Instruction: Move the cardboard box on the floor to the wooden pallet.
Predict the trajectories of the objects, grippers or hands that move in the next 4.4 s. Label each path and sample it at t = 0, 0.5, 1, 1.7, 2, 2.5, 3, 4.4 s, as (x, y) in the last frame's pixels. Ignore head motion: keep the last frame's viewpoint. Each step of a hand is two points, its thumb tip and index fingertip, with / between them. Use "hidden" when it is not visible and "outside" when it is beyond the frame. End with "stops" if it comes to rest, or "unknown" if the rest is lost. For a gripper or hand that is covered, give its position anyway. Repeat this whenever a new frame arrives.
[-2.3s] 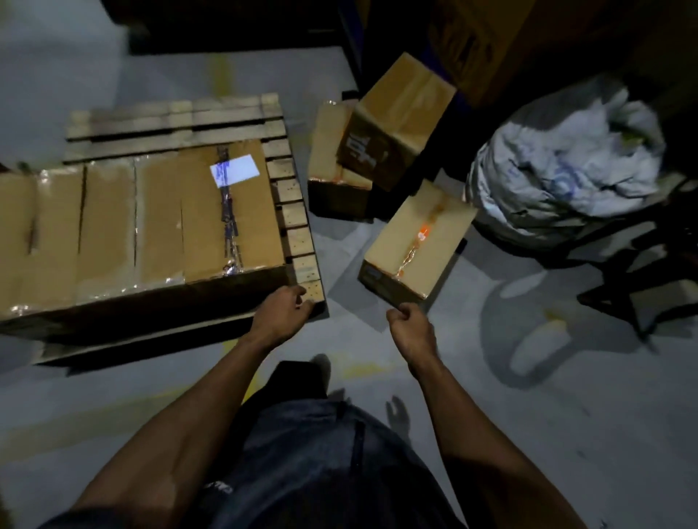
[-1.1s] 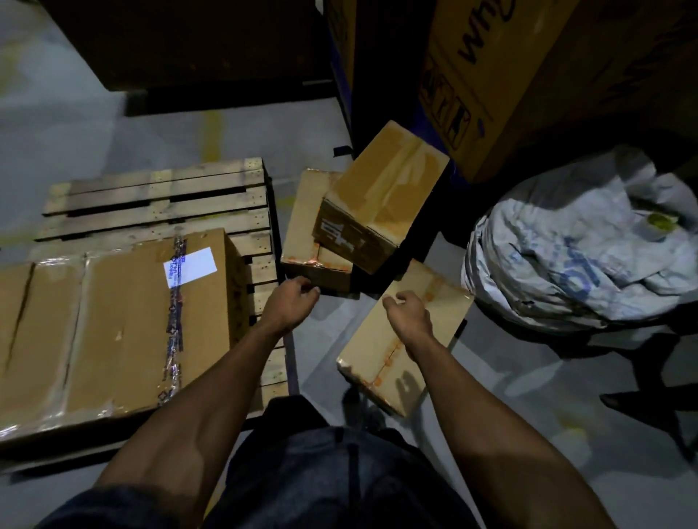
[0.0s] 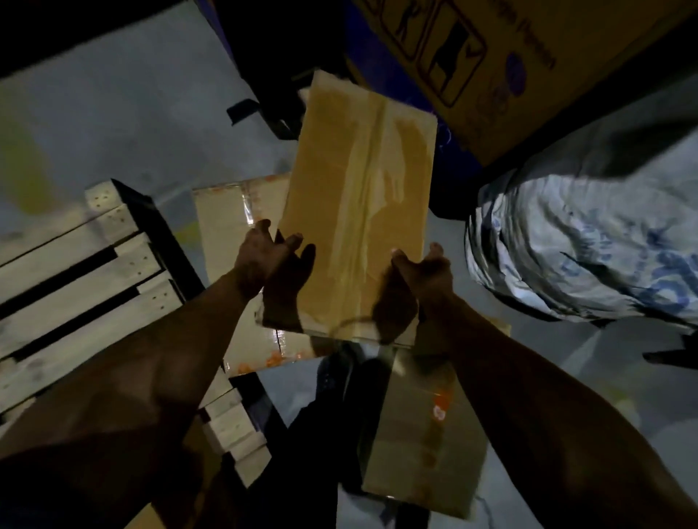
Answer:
cardboard box with yellowish tape: (354, 213) (354, 218) (331, 267) outside outside outside outside outside
left hand: (302, 233)/(268, 225) (316, 221)/(298, 233) (286, 283)/(265, 311) unknown
right hand: (392, 246)/(427, 250) (384, 241)/(423, 243) (383, 291)/(417, 282) outside unknown

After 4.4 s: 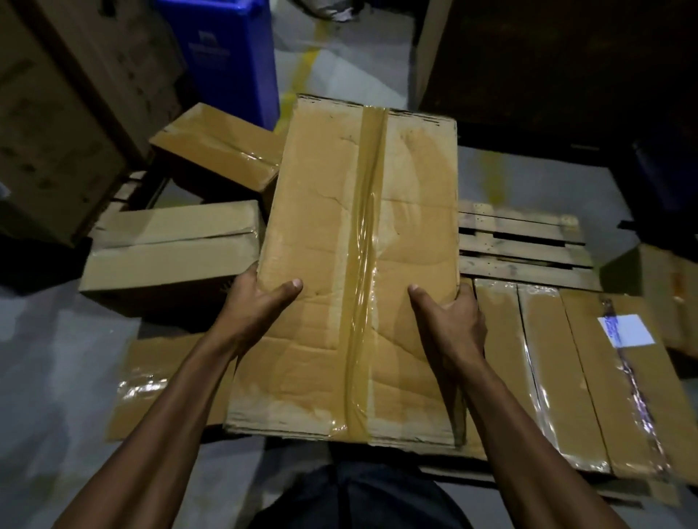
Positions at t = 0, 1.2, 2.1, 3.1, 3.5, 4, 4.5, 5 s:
cardboard box with yellowish tape: (358, 267) (382, 45) outside (613, 40) (663, 63) (687, 104) (644, 163) (586, 210)
left hand: (302, 281)/(290, 268) (349, 33)/(345, 42) outside (612, 24)/(620, 31) (667, 49)/(678, 57) outside (665, 153)/(667, 158) (611, 202)/(608, 214)
right hand: (415, 283)/(445, 284) (407, 52)/(424, 78) (500, 2)/(506, 28) (604, 46)/(594, 67) (644, 66)/(628, 86) (664, 97)/(637, 110) (618, 158)/(594, 165) (565, 202)/(544, 208)

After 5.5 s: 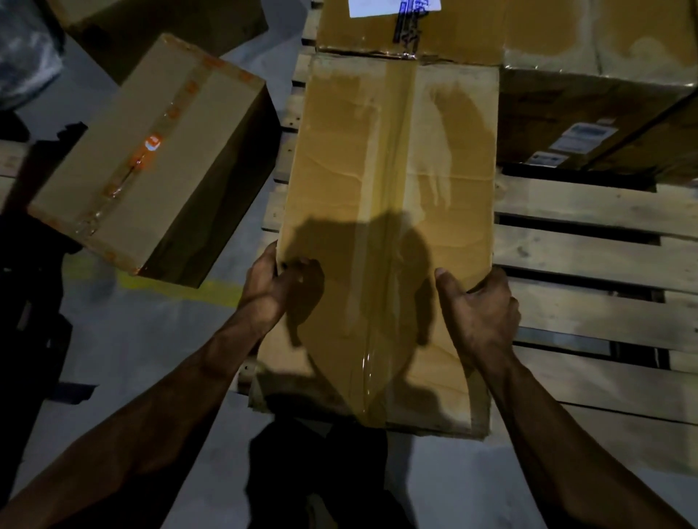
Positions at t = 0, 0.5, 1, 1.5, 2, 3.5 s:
cardboard box with yellowish tape: (384, 235) (381, 225) (391, 202) (390, 199) (387, 208) (324, 201)
left hand: (310, 261)/(298, 253) (313, 275)/(290, 255) (294, 422)/(272, 329) (276, 400)/(265, 326) (282, 395)/(269, 324) unknown
right hand: (443, 267)/(477, 276) (435, 301)/(479, 270) (393, 424)/(464, 349) (412, 427)/(457, 351) (419, 419)/(454, 348) unknown

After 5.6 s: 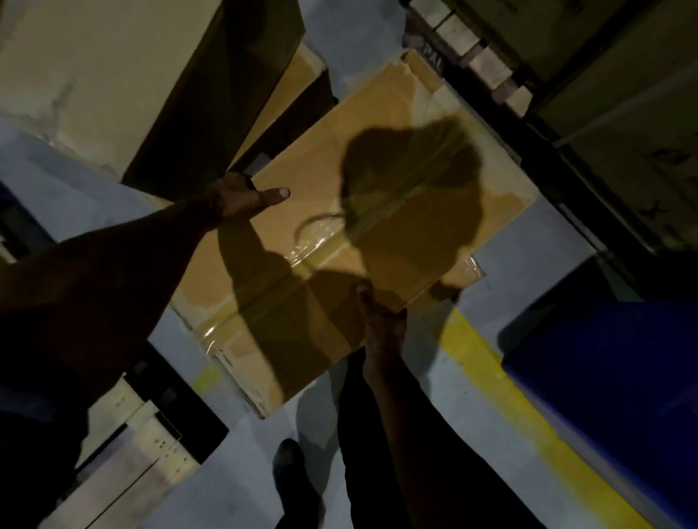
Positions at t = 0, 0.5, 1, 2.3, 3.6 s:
cardboard box with yellowish tape: hidden (267, 334) outside hidden outside

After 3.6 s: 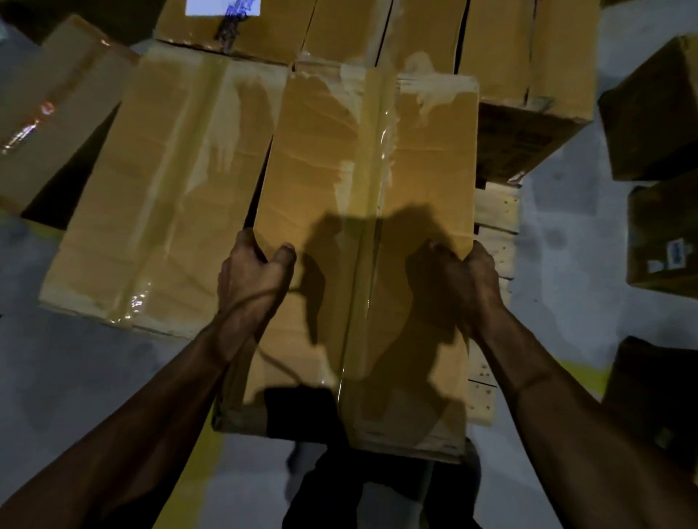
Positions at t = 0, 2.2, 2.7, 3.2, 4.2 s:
cardboard box with yellowish tape: (362, 256) (346, 206) (345, 210) (344, 213) (321, 214)
left hand: (289, 240)/(269, 238) (205, 343)/(222, 292) unknown
right hand: (433, 237)/(449, 238) (327, 380)/(358, 320) unknown

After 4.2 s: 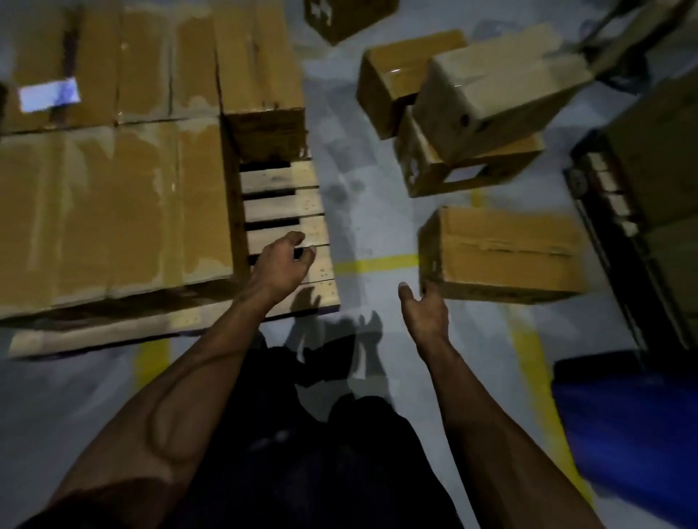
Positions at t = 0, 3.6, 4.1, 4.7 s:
cardboard box with Flipkart tape: (502, 253) (504, 244) (518, 264) (429, 150)
left hand: (312, 247)/(302, 233) (472, 212)/(436, 245) (468, 265)/(390, 302) (381, 146)/(343, 214)
right hand: (402, 281)/(422, 279) (538, 247)/(544, 247) (573, 211)/(567, 199) (454, 84)/(457, 82)

